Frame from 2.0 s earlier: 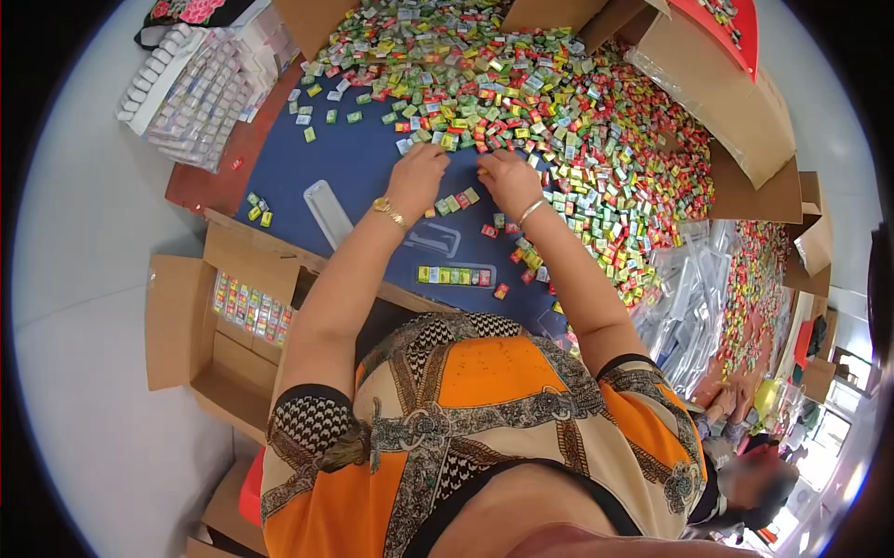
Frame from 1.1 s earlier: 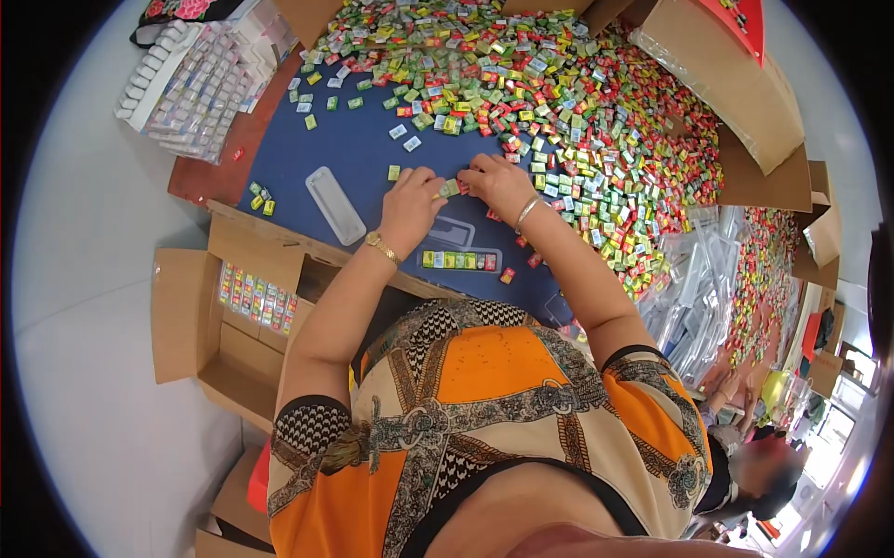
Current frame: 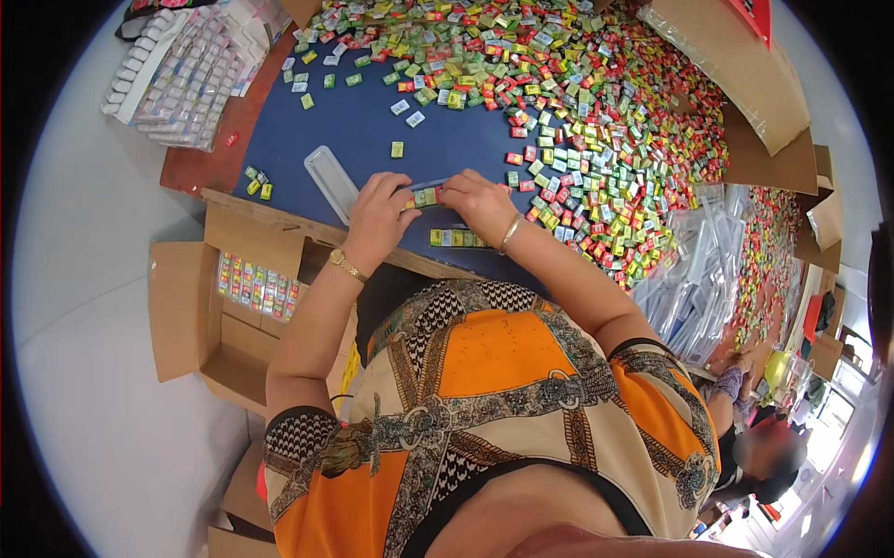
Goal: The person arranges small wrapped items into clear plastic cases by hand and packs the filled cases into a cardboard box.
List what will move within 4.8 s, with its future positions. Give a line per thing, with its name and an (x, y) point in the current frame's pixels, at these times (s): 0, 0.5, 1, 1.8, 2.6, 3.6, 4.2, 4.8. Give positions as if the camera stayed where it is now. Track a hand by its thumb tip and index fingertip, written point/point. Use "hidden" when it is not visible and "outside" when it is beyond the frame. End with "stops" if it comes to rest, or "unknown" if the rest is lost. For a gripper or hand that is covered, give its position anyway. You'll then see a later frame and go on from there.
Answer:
stack of empty clear plastic trays: (332, 183) (332, 183) (332, 183) (358, 178) (351, 197) (339, 195) stops
clear plastic tray: (425, 197) (433, 195) (471, 241) stops
clear plastic tray: hidden hidden hidden hidden (407, 187) (456, 190) stops
row of wrapped candies: (425, 198) (433, 195) (471, 240) stops
left hand: (415, 211)/(410, 194) (413, 214)/(411, 186) (445, 252)/(450, 226) (362, 184)/(345, 181) (347, 196)/(328, 187) (438, 149)/(439, 122) (445, 166)/(446, 146) (458, 162)/(455, 139)
right hand: (452, 206)/(448, 199) (468, 206)/(462, 182) (504, 260)/(504, 238) (374, 206)/(383, 200) (416, 197)/(416, 193) (479, 152)/(469, 137) (473, 158)/(467, 140) (475, 150)/(467, 131)

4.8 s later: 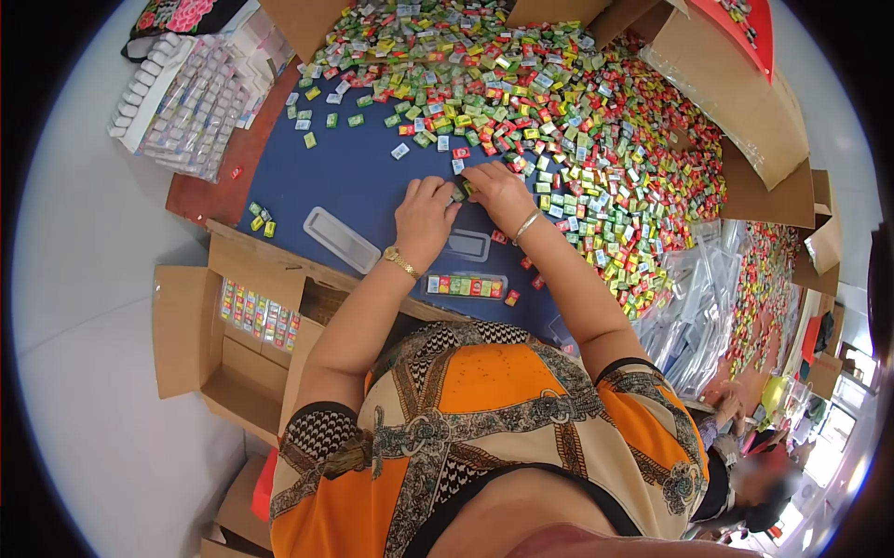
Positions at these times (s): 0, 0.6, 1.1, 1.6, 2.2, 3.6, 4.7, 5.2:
clear plastic tray: (453, 243) (453, 243) (453, 243) (453, 243) (453, 243) (449, 255) (464, 290) (464, 288)
row of wrapped candies: (458, 194) (451, 208) (446, 209) (455, 209) (450, 202) (449, 252) (464, 288) (464, 288)
left hand: (456, 209)/(453, 186) (409, 184)/(410, 169) (431, 228)/(423, 203) (453, 224)/(446, 197) (426, 221)/(431, 193) (427, 270)/(435, 252) (438, 307)/(444, 281) (330, 231)/(312, 226)
right hand: (473, 197)/(465, 178) (472, 181)/(463, 167) (475, 209)/(465, 188) (473, 212)/(465, 193) (480, 184)/(478, 167) (474, 263)/(466, 244) (499, 305)/(494, 286) (358, 266)/(356, 248)

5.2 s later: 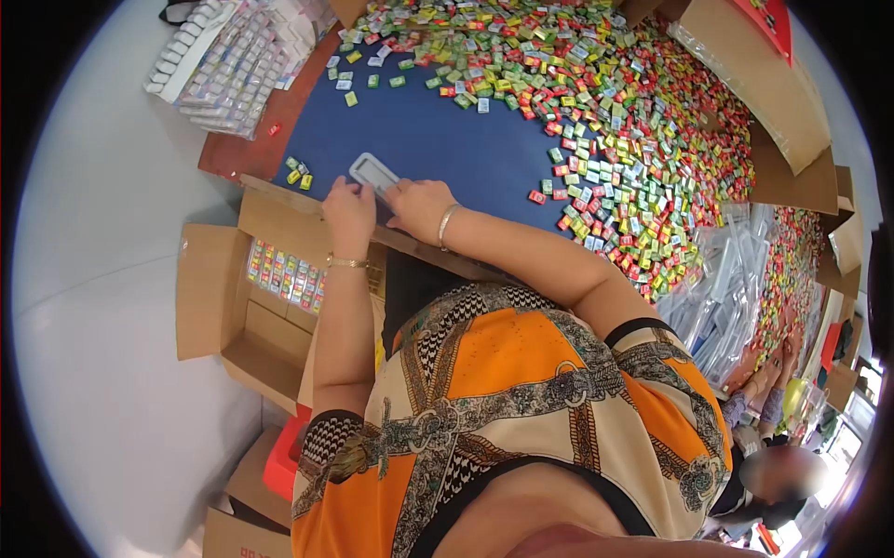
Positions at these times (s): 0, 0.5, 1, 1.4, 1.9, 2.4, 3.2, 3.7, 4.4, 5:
stack of empty clear plastic trays: (380, 181) (413, 161) (422, 159) (428, 162) (429, 162) (387, 176) stops
clear plastic tray: hidden hidden hidden hidden hidden (475, 181) (490, 191) stops
row of wrapped candies: hidden hidden hidden hidden hidden hidden (495, 137) (488, 146) (479, 148) (479, 147)
left hand: (368, 185)/(349, 181) (416, 173)/(407, 165) (425, 171)/(414, 163) (430, 167)/(418, 159) (432, 168)/(418, 159) (401, 179)/(396, 167) (480, 165)/(476, 142) (467, 161)/(463, 146) (467, 169)/(460, 155) (462, 161)/(449, 139)
right hand: (395, 218)/(394, 201) (429, 191)/(432, 184) (434, 190)/(439, 185) (434, 186)/(438, 186) (438, 183)/(438, 185) (510, 194)/(514, 184) (517, 151)/(516, 131) (510, 153)/(509, 137) (503, 147)/(502, 133) (505, 145)/(505, 130)

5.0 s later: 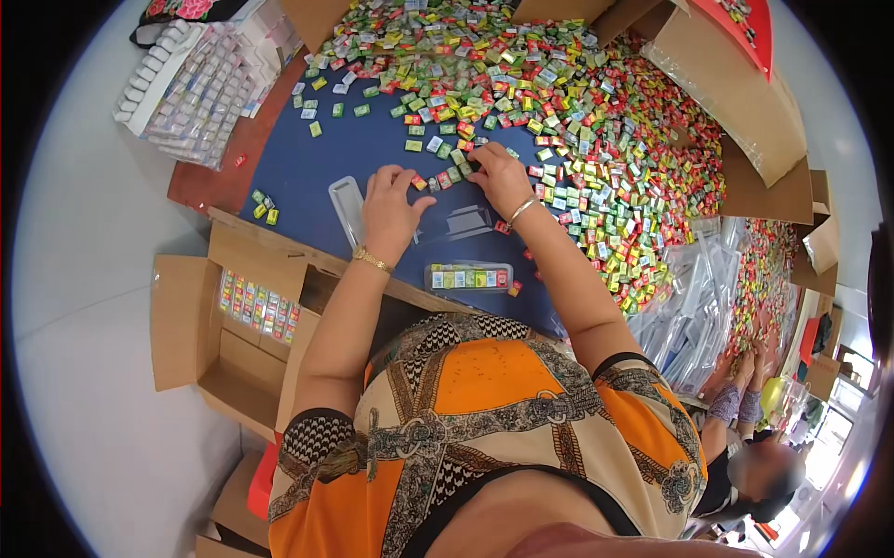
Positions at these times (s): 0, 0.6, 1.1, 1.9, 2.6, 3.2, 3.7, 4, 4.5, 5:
stack of empty clear plastic trays: (352, 216) (352, 216) (352, 216) (352, 216) (352, 216) (352, 216) (352, 216) (352, 216) (367, 204) (376, 208)
clear plastic tray: (454, 225) (454, 225) (454, 225) (454, 225) (454, 223) (445, 224) (470, 277) stops
row of wrapped candies: (444, 179) (441, 182) (448, 179) (449, 179) (454, 223) (445, 223) (470, 279) stops
left hand: (427, 194)/(414, 172) (424, 202)/(424, 171) (431, 205)/(426, 173) (432, 199)/(429, 174) (432, 242)/(433, 225) (425, 238)/(420, 209) (442, 298)/(449, 268) (361, 231)/(337, 212) (372, 218)/(360, 209) (380, 213)/(371, 203)
right hand: (470, 175)/(471, 159) (465, 158)/(454, 148) (474, 177)/(467, 161) (476, 180)/(465, 162) (487, 229)/(480, 217) (478, 230)/(469, 208) (504, 294)/(501, 274) (449, 256)/(450, 235) (377, 238)/(387, 231) (385, 228)/(387, 231)

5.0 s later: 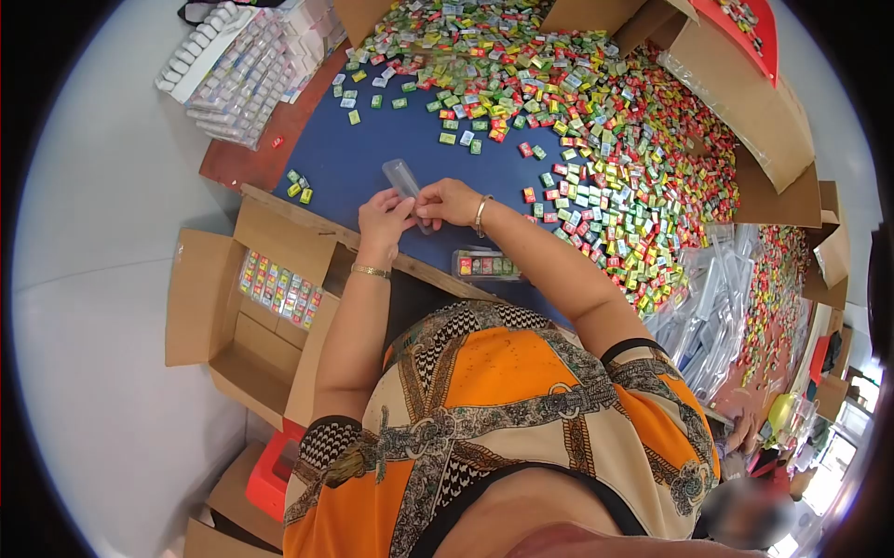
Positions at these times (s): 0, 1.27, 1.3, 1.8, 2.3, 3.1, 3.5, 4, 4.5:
stack of empty clear plastic trays: (408, 194) (370, 205) stops
row of wrapped candies: hidden hidden hidden (493, 157) (498, 156) (499, 155) (498, 160) (491, 171) (481, 207)
left hand: (412, 198)/(403, 190) (452, 157)/(450, 146) (451, 156)/(449, 143) (468, 161)/(472, 148) (476, 172)/(481, 147) (493, 170)/(491, 148) (491, 173)/(490, 152) (473, 185)/(478, 164) (450, 200)/(460, 188)
right hand: (416, 213)/(417, 217) (497, 155)/(499, 145) (498, 154)/(501, 144) (512, 146)/(517, 141) (519, 154)/(520, 143) (528, 150)/(524, 128) (519, 168)/(509, 147) (509, 180)/(503, 161) (498, 229)/(502, 212)

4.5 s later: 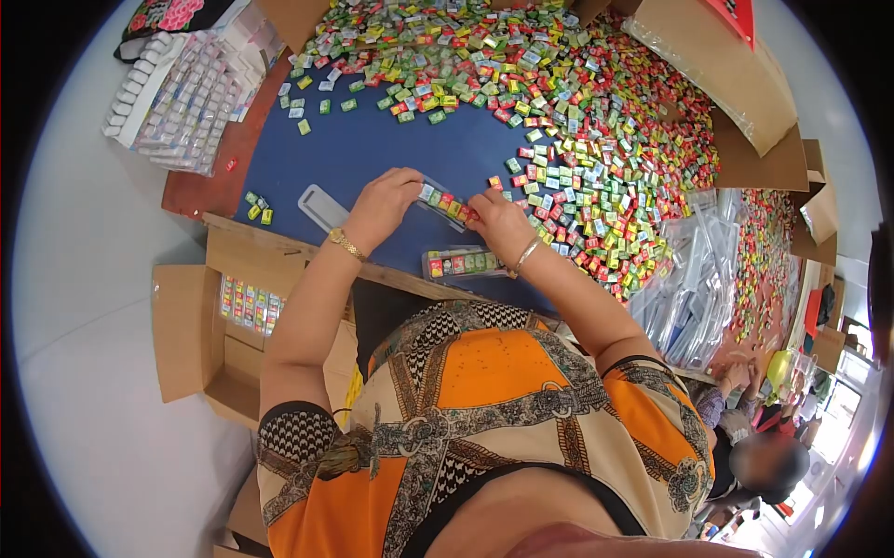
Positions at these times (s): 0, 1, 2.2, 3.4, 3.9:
clear plastic tray: (446, 204) (440, 211) (442, 210) (465, 264) (470, 259)
row of wrapped candies: (446, 204) (439, 210) (440, 210) (465, 267) (471, 261)
left hand: (412, 201)/(421, 187) (426, 232)/(415, 205) (430, 232)/(430, 203) (443, 282)/(447, 243) (451, 274)/(459, 236)
right hand: (467, 224)/(468, 206) (468, 207)/(468, 200) (471, 208)/(466, 203) (491, 276)/(481, 244) (486, 268)/(476, 236)

